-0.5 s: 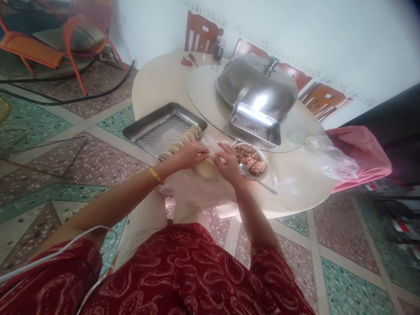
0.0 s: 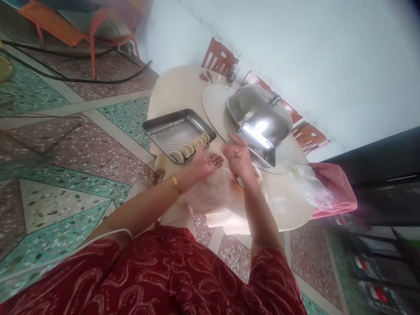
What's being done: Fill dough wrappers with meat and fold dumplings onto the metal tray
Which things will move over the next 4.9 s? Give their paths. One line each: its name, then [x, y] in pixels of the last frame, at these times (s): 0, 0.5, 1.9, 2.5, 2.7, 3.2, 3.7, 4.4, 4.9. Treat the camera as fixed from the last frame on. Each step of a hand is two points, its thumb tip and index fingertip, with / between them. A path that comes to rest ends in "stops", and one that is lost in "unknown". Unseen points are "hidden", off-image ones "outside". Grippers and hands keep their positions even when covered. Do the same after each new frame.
round dough wrapper: [217, 153] [203, 180] [135, 177] [221, 198] [225, 198] [223, 197] [221, 199] [227, 202] [229, 203]
metal spoon: [255, 195] [255, 195] [255, 195] [255, 195] [255, 195] [258, 174] [255, 182] [259, 191] [259, 189]
left hand: [207, 144]/[219, 152] [191, 149]/[219, 168] [97, 138]/[149, 144] [220, 181]/[231, 188] [225, 181]/[235, 190] [226, 187]/[232, 187] [224, 188]/[230, 189] [231, 192]/[236, 193] [232, 193]/[236, 195]
right hand: [223, 149]/[219, 149] [218, 183]/[212, 177] [133, 147]/[127, 145] [261, 215]/[258, 212] [267, 206]/[261, 202] [266, 178]/[259, 175] [257, 181]/[250, 179] [263, 198]/[257, 193] [271, 194]/[263, 193]

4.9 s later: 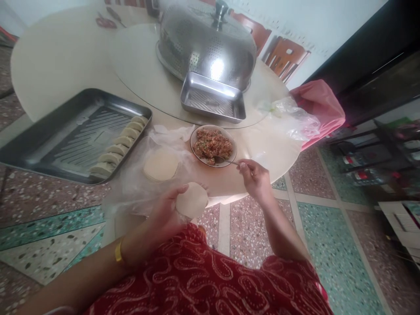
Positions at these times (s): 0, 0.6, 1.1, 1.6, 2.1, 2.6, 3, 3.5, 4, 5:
round dough wrapper: [192, 200] [190, 199] [190, 199] [193, 196] [197, 177] [193, 183] [186, 178] [182, 180] [186, 182] [201, 183]
metal spoon: [226, 162] [226, 163] [227, 166] [228, 161] [222, 168] [210, 181] [206, 189] [199, 199] [207, 188] [232, 164]
left hand: [191, 188]/[201, 184] [189, 187]/[200, 184] [189, 187]/[200, 183] [190, 182]/[202, 179] [189, 160]/[204, 160] [184, 167]/[201, 165] [167, 163]/[191, 159] [162, 166]/[186, 161] [173, 167]/[193, 162] [194, 168]/[207, 169]
right hand: [242, 164]/[235, 163] [237, 168]/[231, 167] [235, 172]/[228, 170] [244, 163]/[237, 164] [244, 169]/[237, 171] [234, 190]/[226, 188] [240, 218]/[231, 215] [225, 232]/[211, 226] [228, 213]/[216, 208] [243, 176]/[236, 173]

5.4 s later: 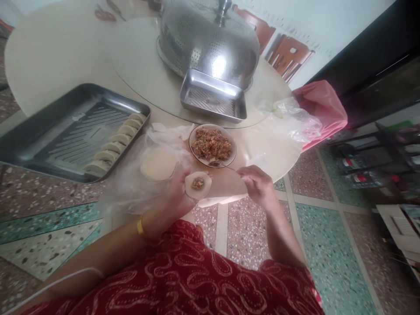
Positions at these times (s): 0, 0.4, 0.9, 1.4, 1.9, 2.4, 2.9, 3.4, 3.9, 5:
round dough wrapper: [198, 185] [197, 184] [198, 175] [197, 180] [180, 188] [162, 197] [143, 185] [138, 187] [142, 184] [144, 183]
metal spoon: [230, 168] [231, 164] [230, 165] [218, 178] [205, 192] [170, 214] [162, 191] [162, 187] [160, 195] [164, 191]
left hand: [191, 169]/[205, 170] [193, 168]/[203, 168] [193, 160]/[206, 160] [187, 165]/[205, 166] [165, 167]/[191, 168] [143, 175]/[171, 173] [115, 172]/[149, 159] [114, 170]/[143, 158] [116, 170]/[147, 158] [115, 169]/[151, 158]
right hand: [242, 177]/[235, 174] [248, 166]/[241, 167] [253, 164]/[246, 166] [243, 188]/[236, 186] [242, 212]/[232, 208] [217, 232]/[194, 242] [199, 213]/[183, 212] [201, 210]/[185, 207] [197, 207]/[186, 205] [205, 210]/[191, 208]

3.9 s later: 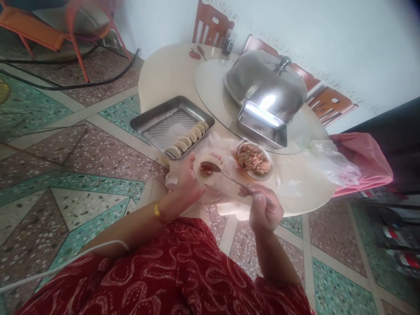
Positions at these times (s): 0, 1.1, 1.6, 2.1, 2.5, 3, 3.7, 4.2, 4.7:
round dough wrapper: [207, 169] [208, 169] [207, 168] [207, 169] [208, 170] [208, 172] [228, 191] [224, 206] [219, 197]
metal spoon: [228, 178] [235, 175] [232, 177] [234, 174] [231, 173] [236, 173] [269, 179] stops
left hand: [195, 154]/[216, 152] [195, 153]/[217, 153] [194, 152]/[216, 150] [197, 154]/[216, 151] [198, 156]/[219, 153] [199, 156]/[218, 154] [224, 170]/[239, 177] [225, 186]/[235, 193] [214, 184]/[229, 185]
right hand: [255, 195]/[248, 190] [261, 198]/[257, 191] [259, 196]/[253, 190] [255, 196]/[249, 189] [253, 197]/[247, 191] [260, 196]/[255, 189] [288, 206]/[293, 200] [231, 195]/[229, 197] [276, 194]/[270, 187]

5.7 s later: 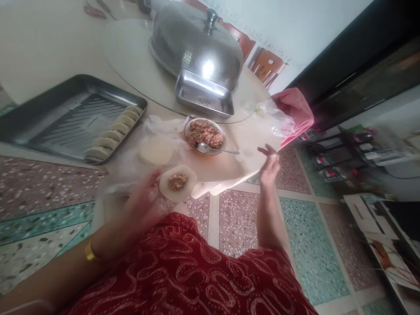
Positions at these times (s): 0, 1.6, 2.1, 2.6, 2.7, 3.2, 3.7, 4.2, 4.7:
round dough wrapper: [178, 183] [122, 179] [150, 175] [154, 175] [153, 176] [129, 181] [117, 175] [115, 172] [122, 175]
left hand: [165, 170]/[182, 163] [88, 159]/[129, 148] [126, 155]/[155, 151] [131, 156]/[160, 150] [129, 155]/[160, 149] [100, 160]/[142, 152] [87, 154]/[120, 144] [80, 151]/[119, 140] [90, 156]/[126, 145]
right hand: [274, 154]/[261, 145] [173, 187]/[153, 173] [262, 150]/[252, 148] [274, 156]/[263, 145] [269, 164]/[253, 153] [174, 171]/[152, 160] [162, 204]/[133, 195] [144, 218]/[114, 212] [135, 221]/[99, 210]

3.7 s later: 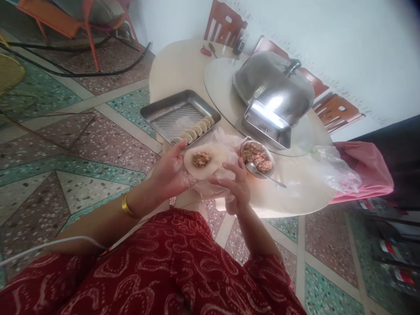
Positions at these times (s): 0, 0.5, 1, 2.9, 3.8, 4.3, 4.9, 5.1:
round dough wrapper: [201, 161] [200, 159] [203, 163] [226, 187] [206, 176] [194, 156] [179, 141] [177, 141]
left hand: [191, 141]/[213, 142] [189, 138]/[213, 139] [192, 142]/[216, 143] [219, 165]/[239, 172] [195, 152]/[222, 160] [175, 138]/[206, 140] [142, 131]/[180, 121] [139, 131]/[178, 121]
right hand: [228, 196]/[215, 180] [208, 200]/[198, 185] [205, 199]/[190, 180] [266, 192]/[242, 169] [217, 179]/[195, 164] [187, 189]/[178, 159] [174, 180]/[169, 164] [166, 184]/[157, 168]

